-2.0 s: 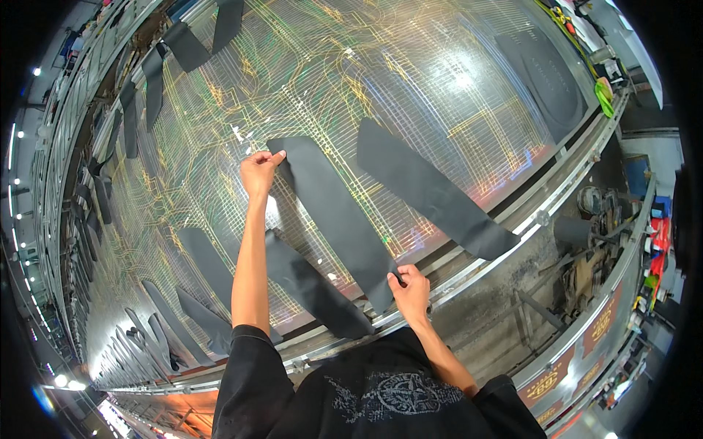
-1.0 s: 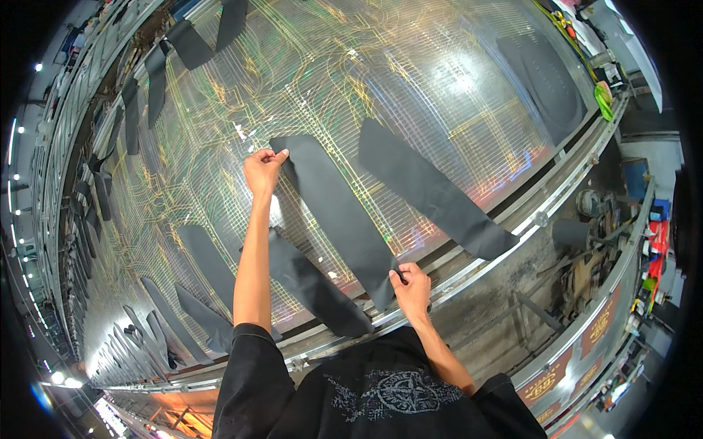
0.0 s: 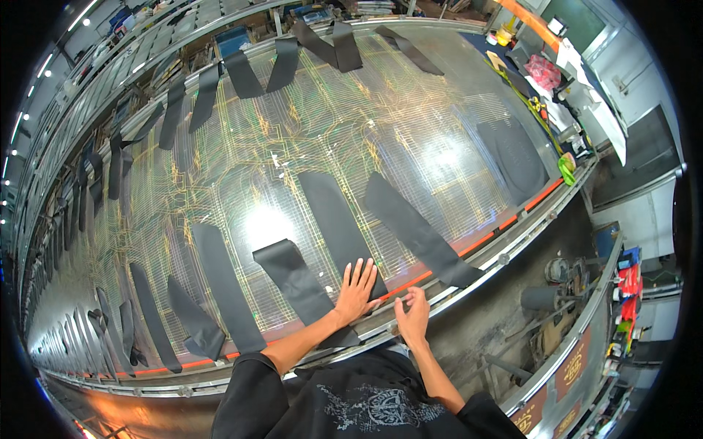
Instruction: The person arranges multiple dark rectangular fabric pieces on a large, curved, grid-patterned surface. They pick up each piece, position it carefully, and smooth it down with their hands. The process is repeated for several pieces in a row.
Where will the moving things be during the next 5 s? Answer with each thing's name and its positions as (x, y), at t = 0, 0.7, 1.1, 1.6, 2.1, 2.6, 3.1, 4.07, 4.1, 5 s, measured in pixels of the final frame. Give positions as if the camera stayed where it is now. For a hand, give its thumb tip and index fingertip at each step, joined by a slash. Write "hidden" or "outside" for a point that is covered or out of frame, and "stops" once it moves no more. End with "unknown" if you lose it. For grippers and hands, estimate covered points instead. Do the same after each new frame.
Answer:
dark grey fabric strip: (338, 227) (338, 242) stops
dark grey fabric strip: (417, 232) (417, 232) (417, 232) (417, 232) (417, 232) (417, 232) (414, 232) (413, 230) (412, 231) (431, 267)
left hand: (380, 301)/(374, 267) (361, 315)/(358, 308) (416, 344)/(412, 338) (420, 343)/(415, 337) outside outside outside (426, 329)/(418, 323) (427, 328)/(419, 322) (465, 301)/(455, 294)
right hand: (397, 301)/(409, 290) outside outside (557, 417)/(548, 412) (466, 300)/(468, 289) (453, 262)/(460, 253) (458, 265)/(464, 254) (456, 267)/(467, 256) (456, 267)/(467, 256) (443, 243)/(422, 271)

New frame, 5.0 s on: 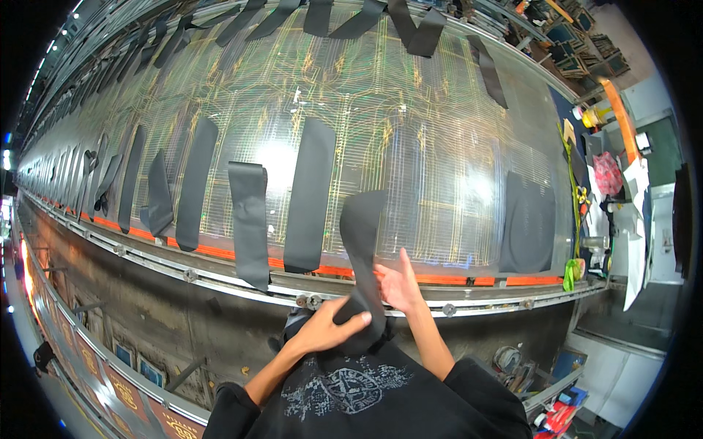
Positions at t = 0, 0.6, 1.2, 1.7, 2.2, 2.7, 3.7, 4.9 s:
dark grey fabric strip: (362, 263) (363, 209) (355, 201) stops
left hand: (369, 317)/(369, 305) (333, 280)/(333, 278) (334, 273)/(334, 280) (333, 273)/(330, 279) stops
right hand: (400, 253)/(364, 266) (380, 142)/(383, 141) (372, 132)/(378, 131) stops

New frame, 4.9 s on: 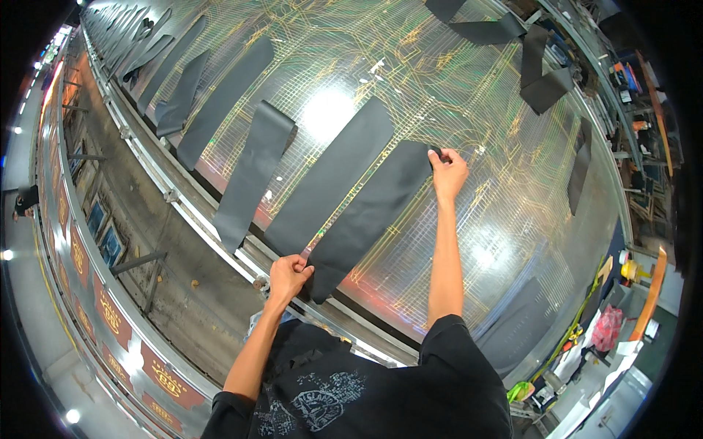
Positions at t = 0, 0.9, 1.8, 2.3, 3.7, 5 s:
dark grey fabric strip: (370, 214) (370, 213) (371, 213) (363, 222) (388, 197) (388, 197)
dark grey fabric strip: (254, 172) (254, 172) (254, 172) (254, 172) (262, 172) (233, 191)
left hand: (312, 269)/(302, 269) (311, 268)/(299, 269) (311, 268)/(300, 269) (312, 268)/(297, 264) (238, 216)/(227, 209) (137, 257)/(144, 251)
right hand: (432, 151)/(440, 152) (431, 152)/(438, 154) (431, 153)/(438, 156) (378, 178)/(400, 148) (291, 292)/(315, 279) (257, 138)/(222, 155)

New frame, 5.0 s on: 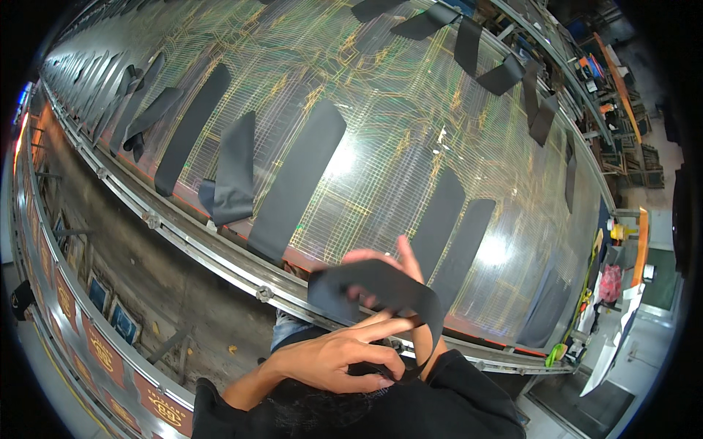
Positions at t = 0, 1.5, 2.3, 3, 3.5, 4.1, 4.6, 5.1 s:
dark grey fabric strip: (379, 283) (347, 208) (347, 210) (346, 210) (346, 211) (340, 217) (340, 199) (356, 198)
left hand: (384, 387)/(393, 378) (298, 263)/(296, 265) (300, 263)/(297, 267) (299, 265)/(297, 267) (300, 264)/(297, 266) (299, 263)/(288, 265) (271, 282)/(266, 287) (237, 228)/(223, 214)
right hand: (404, 235)/(353, 251) (389, 140)/(401, 152) (388, 140)/(401, 151) (388, 139)/(400, 151) (386, 140)/(399, 144) (319, 200)/(332, 161) (294, 301)/(289, 269) (272, 300)/(303, 296)

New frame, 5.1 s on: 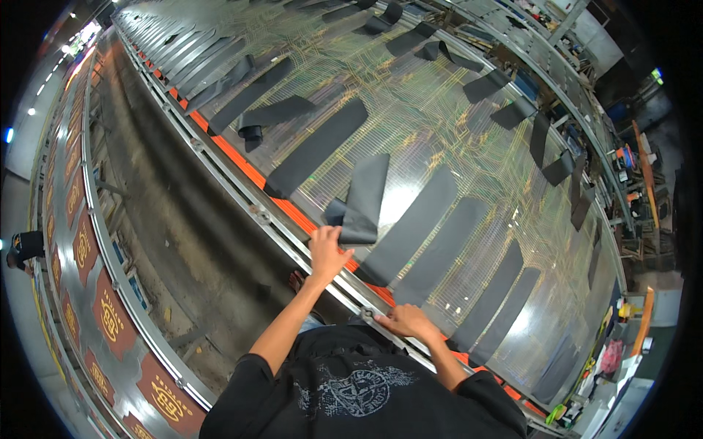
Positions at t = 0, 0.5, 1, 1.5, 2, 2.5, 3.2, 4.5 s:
dark grey fabric strip: (361, 203) (356, 256) (326, 212) (371, 209) (359, 195) (359, 196) (362, 199) (361, 204)
left hand: (351, 249)/(341, 233) (342, 231)/(345, 217) (299, 200)/(315, 177) (309, 235)/(311, 231) (303, 217)/(300, 221) stops
right hand: (373, 320)/(393, 322) (410, 228)/(362, 232) (359, 186)/(328, 191) (425, 160)/(428, 160) (402, 143)/(407, 152) stops

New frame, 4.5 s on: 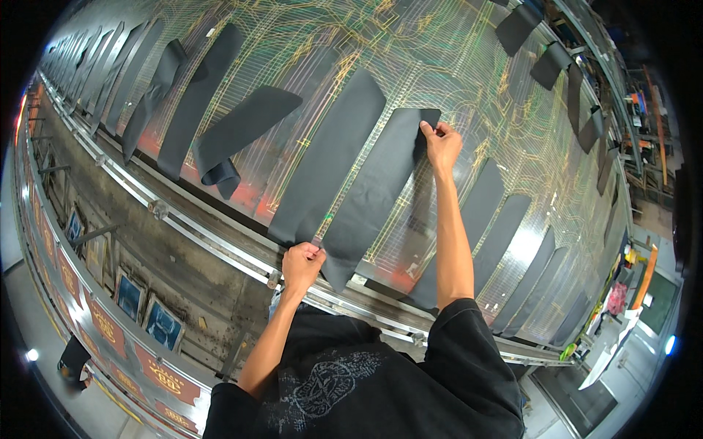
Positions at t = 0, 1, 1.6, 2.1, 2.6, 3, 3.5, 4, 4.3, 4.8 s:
dark grey fabric strip: (373, 190) (376, 195) (379, 190) (382, 190) (382, 196) (386, 183) (392, 170) stops
dark grey fabric strip: (242, 130) (242, 130) (242, 130) (242, 130) (242, 130) (242, 130) (242, 130) (238, 132) (168, 177) (204, 178)
left hand: (323, 251)/(318, 253) (324, 256)/(319, 257) (325, 252)/(319, 252) (326, 251)/(316, 254) (326, 251)/(312, 260) (292, 254)/(279, 268) (227, 228)/(224, 244) (155, 209)/(156, 213) (161, 204)/(168, 161) (173, 212)/(185, 205)
right hand: (424, 122)/(432, 135) (423, 126)/(432, 136) (424, 122)/(434, 135) (422, 123)/(443, 120) (345, 191)/(368, 154) (321, 294)/(327, 265) (250, 287)/(283, 297) (219, 162)/(235, 175) (177, 190)/(185, 204) (257, 116)/(273, 106)

